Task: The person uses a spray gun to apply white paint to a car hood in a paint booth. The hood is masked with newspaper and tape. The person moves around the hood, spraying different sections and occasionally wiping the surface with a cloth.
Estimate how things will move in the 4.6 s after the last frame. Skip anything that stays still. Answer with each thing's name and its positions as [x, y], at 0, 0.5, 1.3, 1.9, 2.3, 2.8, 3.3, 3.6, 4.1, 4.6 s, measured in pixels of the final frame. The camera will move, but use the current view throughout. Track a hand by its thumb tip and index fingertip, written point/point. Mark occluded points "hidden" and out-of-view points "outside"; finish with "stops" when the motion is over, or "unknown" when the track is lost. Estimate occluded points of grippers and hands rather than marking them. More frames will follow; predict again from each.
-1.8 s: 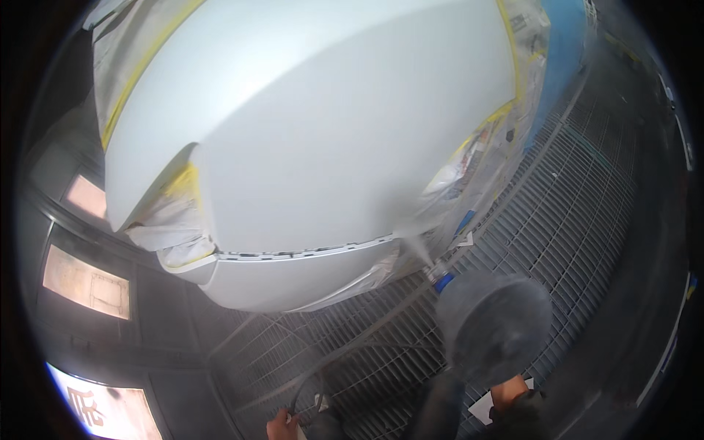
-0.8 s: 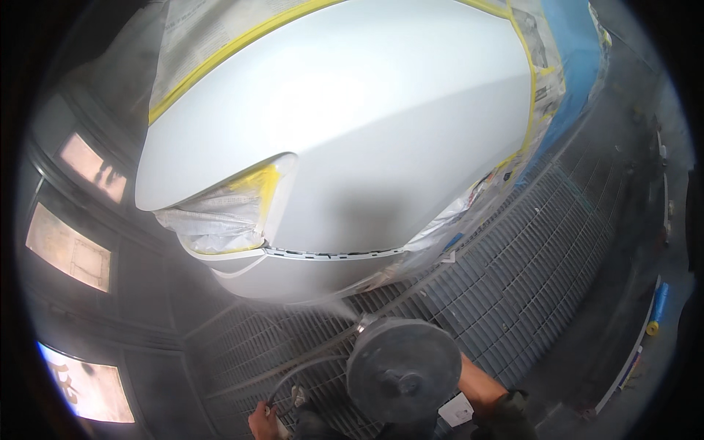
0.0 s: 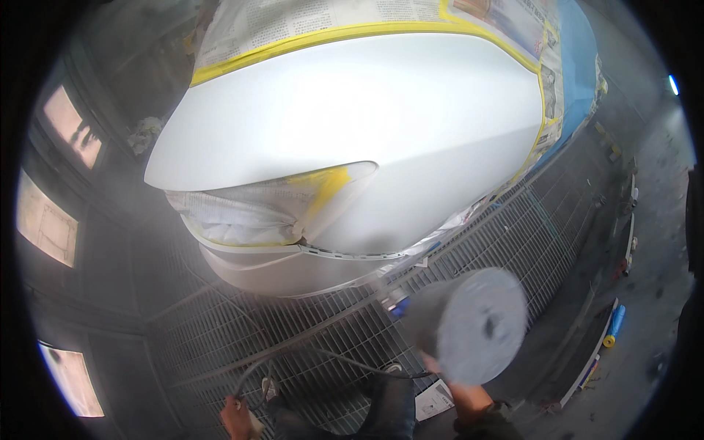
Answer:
blue spray gun with grey paint cup: [445, 322] [429, 302] [469, 313] [483, 287] [453, 369] [391, 384] [416, 376] [434, 376] [451, 367] [489, 346]
grey air hose: [308, 350] [299, 352] [255, 346] [280, 338] [328, 383] [292, 369] [317, 371] [308, 371] [291, 371] [269, 371]
left hand: [240, 401]/[237, 402] [234, 402]/[230, 408] [215, 408]/[211, 405] [222, 410]/[216, 406] [204, 411]/[199, 406] [198, 377]/[194, 370] [198, 375]/[192, 367] [196, 386]/[188, 376] [213, 409]/[207, 402] [240, 429]/[232, 430]
right hand: [422, 348]/[415, 337] [408, 351]/[398, 326] [430, 348]/[425, 323] [458, 303]/[461, 287] [415, 372]/[423, 357] [358, 381]/[366, 369] [386, 376]/[388, 362] [407, 380]/[403, 366] [427, 369]/[420, 357] [456, 356]/[457, 346]

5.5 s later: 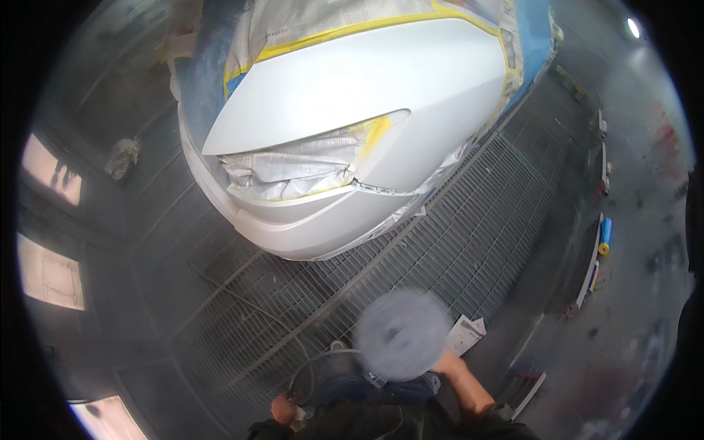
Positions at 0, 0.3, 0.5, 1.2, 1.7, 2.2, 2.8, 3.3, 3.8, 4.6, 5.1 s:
blue spray gun with grey paint cup: [403, 339] [496, 314] [473, 325] [363, 321] [497, 326] [398, 307] [529, 275] [612, 213] [618, 154] [610, 93] [602, 76]
grey air hose: [328, 353] [311, 351] [289, 349] [278, 375] [290, 355] [296, 369] [407, 350] [495, 254] [547, 179] [575, 111] [575, 90]
beige wiping cloth: [299, 416] [258, 411] [246, 415] outside [284, 432] [292, 438] hidden hidden hidden hidden [549, 116]
left hand: [297, 397]/[290, 394] [260, 393]/[253, 390] [245, 389]/[239, 390] [266, 424]/[262, 428] [274, 407]/[271, 410] [281, 415]/[278, 416] [322, 394]/[314, 395] [419, 300]/[409, 300] [485, 200]/[478, 200] [538, 132]/[534, 132] [547, 112]/[544, 112]
right hand: [409, 353]/[406, 328] [474, 328]/[467, 327] [452, 341]/[444, 337] [339, 347]/[338, 337] [472, 328]/[472, 323] [372, 341]/[375, 324] [512, 306]/[507, 292] [603, 218]/[596, 210] [613, 156]/[608, 154] [607, 93]/[604, 93] [601, 78]/[599, 78]

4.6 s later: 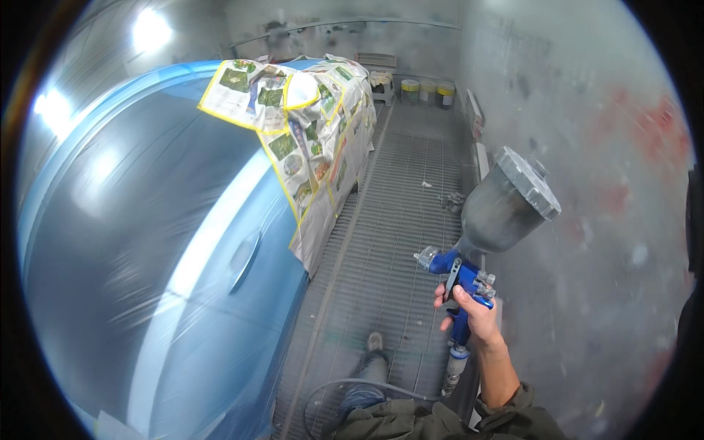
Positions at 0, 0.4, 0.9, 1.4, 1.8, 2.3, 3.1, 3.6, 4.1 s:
blue spray gun with grey paint cup: [471, 258] [449, 114] [443, 66] [411, 45] [371, 70] [356, 72] [348, 80] stops
grey air hose: [357, 382] [391, 219] [397, 110] [385, 170] [369, 128] [363, 110] [355, 87] [362, 101] [334, 135]
beige wiping cloth: hidden [346, 338] [385, 171] [391, 131] [359, 188] [295, 90] [296, 92] [300, 102] [296, 149]
left hand: [319, 410]/[314, 412] [344, 320]/[340, 324] [398, 152]/[394, 155] [394, 112]/[393, 116] [341, 185]/[341, 195] [308, 95]/[302, 86] [306, 99]/[294, 92] [315, 103]/[305, 93] [308, 149]/[300, 144]
right hand: [454, 288]/[444, 286] [447, 128]/[441, 131] [445, 67]/[442, 69] [416, 52]/[415, 55] [379, 71]/[375, 80] [364, 75]/[358, 82] [359, 79]/[354, 88] [356, 78]/[352, 89] [357, 85]/[353, 94]

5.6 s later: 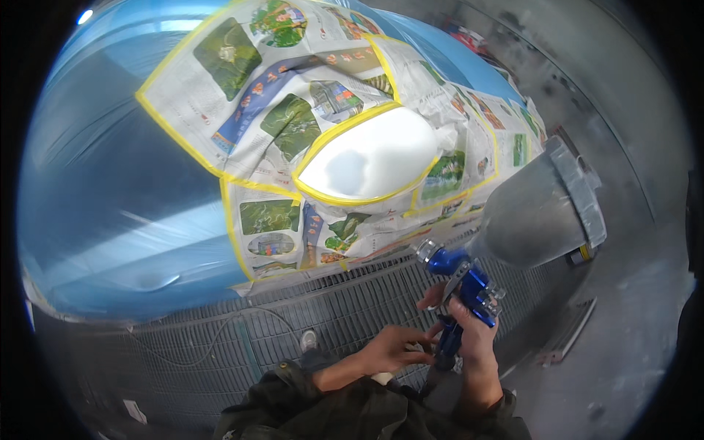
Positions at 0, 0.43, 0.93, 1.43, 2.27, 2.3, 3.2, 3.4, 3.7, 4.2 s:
blue spray gun with grey paint cup: [479, 258] [594, 248] [454, 265] [466, 258] [453, 184] [465, 189] [465, 272] [440, 282] [438, 277] [538, 283]
grey air hose: [280, 319] [356, 371] [322, 363] [318, 364] [325, 355] [325, 353] [325, 355] [290, 320] [295, 347] [354, 324]
beige wiping cloth: [383, 376] [326, 369] [264, 369] [263, 365] hidden hidden hidden hidden hidden hidden
left hand: [429, 362]/[440, 342] [335, 365]/[338, 360] [279, 363]/[273, 361] [278, 360]/[274, 358] [287, 354]/[278, 352] [287, 354]/[279, 352] [265, 355]/[261, 353] [259, 356]/[257, 353] [254, 358]/[254, 355] [311, 356]/[305, 356]
right hand: [456, 298]/[445, 282] [585, 260]/[578, 238] [404, 306]/[412, 287] [422, 296]/[425, 282] [422, 233]/[416, 228] [441, 228]/[432, 225] [414, 308]/[419, 285] [396, 317]/[406, 278] [398, 317]/[406, 282] [525, 303]/[518, 280]

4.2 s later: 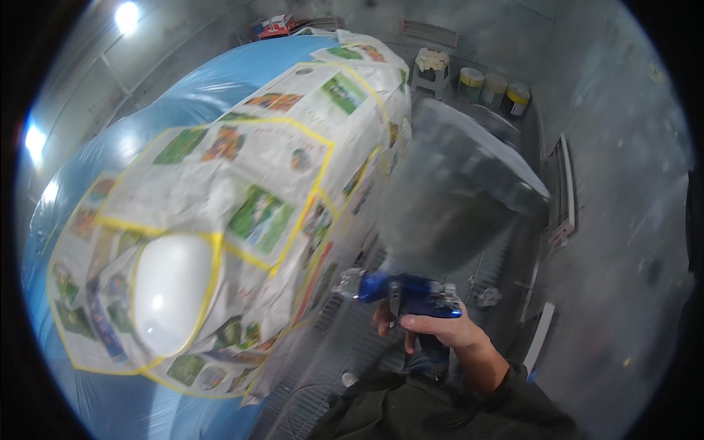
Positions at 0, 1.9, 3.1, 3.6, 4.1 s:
blue spray gun with grey paint cup: [418, 269] [504, 15] [448, 89] [446, 95] [441, 97]
grey air hose: [303, 396] [479, 71] [446, 123] [441, 106] [436, 103]
beige wiping cloth: hidden [476, 116] [408, 137] [405, 117] [378, 71]
left hand: [330, 413]/[328, 416] [481, 99]/[478, 102] [409, 141]/[407, 131] [407, 121]/[406, 111] [385, 79]/[380, 72]
right hand: [405, 319]/[386, 287] [498, 12]/[495, 12] [454, 97]/[448, 101] [452, 100]/[447, 102] [445, 101]/[442, 102]

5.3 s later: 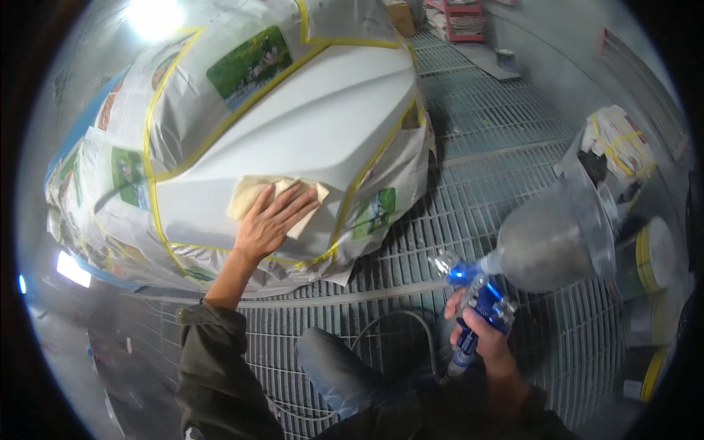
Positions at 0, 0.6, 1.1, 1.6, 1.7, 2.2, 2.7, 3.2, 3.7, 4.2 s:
blue spray gun with grey paint cup: [495, 275] [456, 320] [431, 286] [585, 309] [514, 332] [327, 319] [241, 281] [367, 312] [365, 293] [387, 282]
grey air hose: [401, 312] [372, 327] [348, 329] [323, 354] [315, 350] [250, 353] [225, 345] [264, 358] [303, 353] [308, 355]
beige wiping cloth: [275, 202] [302, 244] [394, 408] [284, 348] [279, 351] [235, 380] [226, 390] [245, 381] [275, 370] [282, 375]
left hand: [291, 222]/[320, 201] [308, 263]/[327, 252] [399, 411]/[407, 386] [285, 342]/[288, 335] [276, 343]/[279, 339] [227, 377]/[224, 368] [217, 387]/[211, 379] [237, 375]/[236, 369] [270, 366]/[271, 353] [275, 370]/[278, 359]
right hand: [467, 312]/[458, 300] [433, 352]/[426, 341] [419, 313]/[411, 305] [560, 316]/[566, 282] [480, 323]/[488, 303] [305, 328]/[306, 314] [230, 307]/[228, 295] [345, 327]/[345, 319] [347, 324]/[347, 312] [368, 315]/[369, 307]

